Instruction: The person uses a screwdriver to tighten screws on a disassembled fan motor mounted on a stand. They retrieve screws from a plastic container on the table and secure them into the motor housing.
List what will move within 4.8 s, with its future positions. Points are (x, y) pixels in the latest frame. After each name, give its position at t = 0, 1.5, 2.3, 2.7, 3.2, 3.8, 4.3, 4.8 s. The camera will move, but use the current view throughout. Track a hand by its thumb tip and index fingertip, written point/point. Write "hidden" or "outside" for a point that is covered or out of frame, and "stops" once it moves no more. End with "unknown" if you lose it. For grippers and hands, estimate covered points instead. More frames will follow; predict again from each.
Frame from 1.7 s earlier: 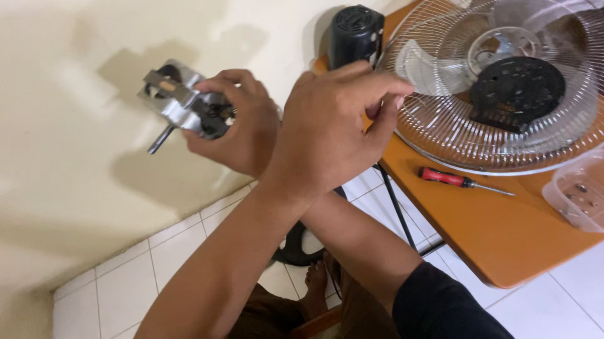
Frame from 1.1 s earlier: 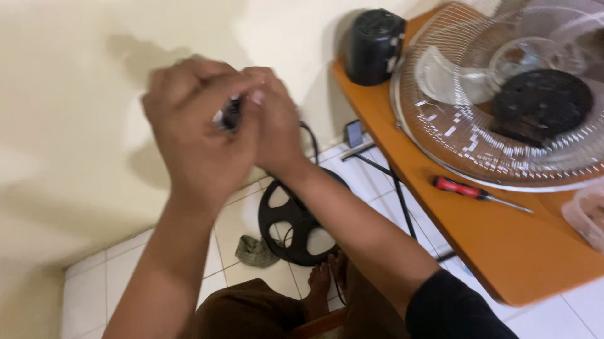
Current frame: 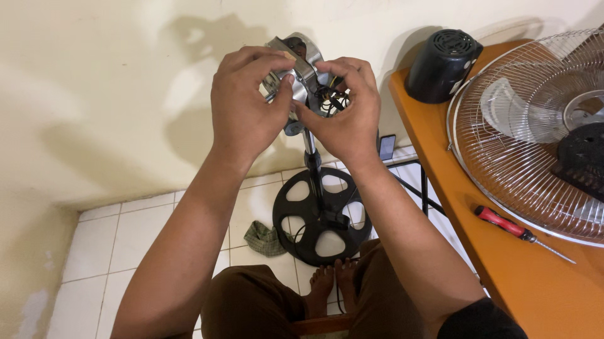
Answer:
red and black screwdriver: (524, 234) (524, 234) (524, 234) (521, 215) (509, 217) (508, 214) (483, 199) (388, 171)
silver fan motor on black stand: (293, 73) (279, 63) stops
left hand: (287, 79)/(290, 66) (367, 87)/(373, 71) (516, 205)/(518, 198) (500, 215)/(507, 205) (483, 218)/(497, 202) (481, 215)/(495, 200) (453, 204)/(465, 184) (365, 187)/(367, 163)
right hand: (298, 106)/(318, 67) (405, 121)/(449, 84) (531, 230)/(567, 218) (534, 235)/(546, 223) (532, 235)/(534, 226) (540, 229)/(539, 218) (509, 208)/(520, 193) (422, 166)/(451, 130)

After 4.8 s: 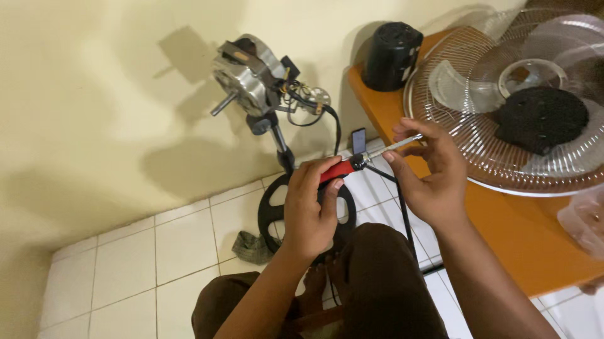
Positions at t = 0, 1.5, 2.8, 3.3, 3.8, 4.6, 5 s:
red and black screwdriver: (357, 162) (197, 128) (202, 129) (210, 130) (204, 129) (199, 125) (206, 127)
silver fan motor on black stand: (249, 73) (244, 78) stops
left hand: (339, 180)/(337, 158) (186, 154)/(175, 136) (191, 147)/(183, 131) (186, 140)/(200, 139) (190, 145)/(189, 133) (182, 145)/(172, 138) (179, 148)/(181, 143)
right hand: (386, 155)/(405, 120) (268, 88)/(270, 63) (263, 86)/(270, 68) (262, 88)/(267, 71) stops

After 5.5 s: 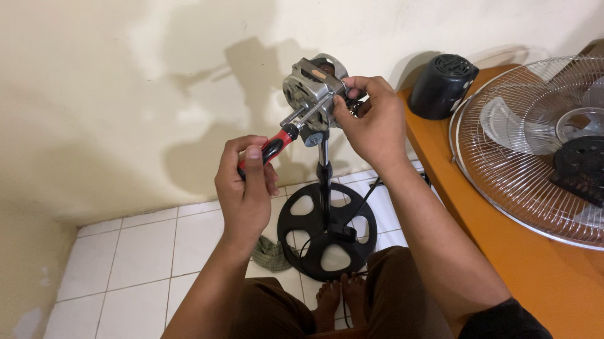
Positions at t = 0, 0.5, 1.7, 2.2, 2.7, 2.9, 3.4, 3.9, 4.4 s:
left hand: (257, 146)/(265, 141) (264, 146)/(259, 147) (249, 148)/(255, 141) (254, 147)/(255, 134) (252, 141)/(253, 135) (255, 144)/(235, 131) (261, 153)/(253, 139) (255, 149)/(255, 138) (265, 149)/(270, 143)

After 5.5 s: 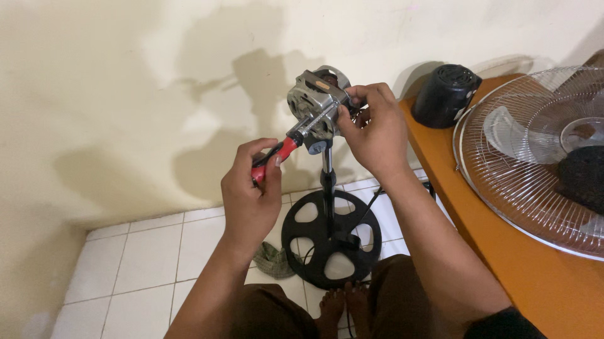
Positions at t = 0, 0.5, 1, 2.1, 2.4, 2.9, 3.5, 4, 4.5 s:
left hand: (276, 157)/(272, 142) (274, 156)/(272, 141) (285, 157)/(283, 142) (279, 153)/(266, 142) (277, 155)/(275, 144) (293, 167)/(292, 149) (295, 156)/(289, 137) (288, 158)/(285, 143) (292, 153)/(293, 134)

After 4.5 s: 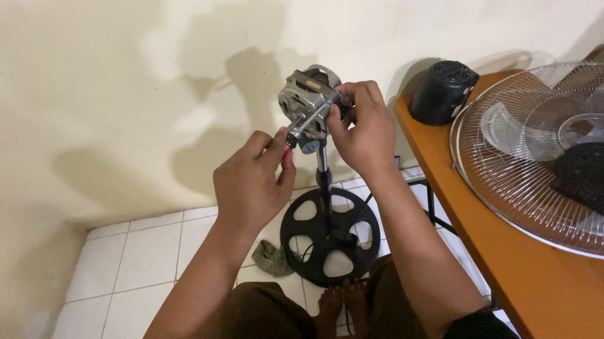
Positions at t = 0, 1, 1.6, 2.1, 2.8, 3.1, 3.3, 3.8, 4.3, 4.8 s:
left hand: (286, 153)/(286, 134) (280, 158)/(276, 150) (284, 160)/(276, 145) (291, 162)/(280, 142) (276, 163)/(290, 143) (290, 168)/(280, 146) (279, 160)/(278, 147) (283, 155)/(283, 145) (288, 155)/(280, 140) (289, 159)/(283, 137)

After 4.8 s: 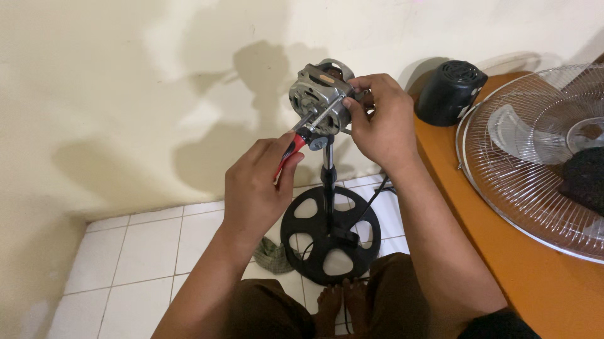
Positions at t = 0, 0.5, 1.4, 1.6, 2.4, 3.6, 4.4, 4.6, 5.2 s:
left hand: (298, 155)/(294, 133) (298, 152)/(297, 135) (280, 148)/(284, 133) (287, 148)/(293, 141) (298, 158)/(295, 135) stops

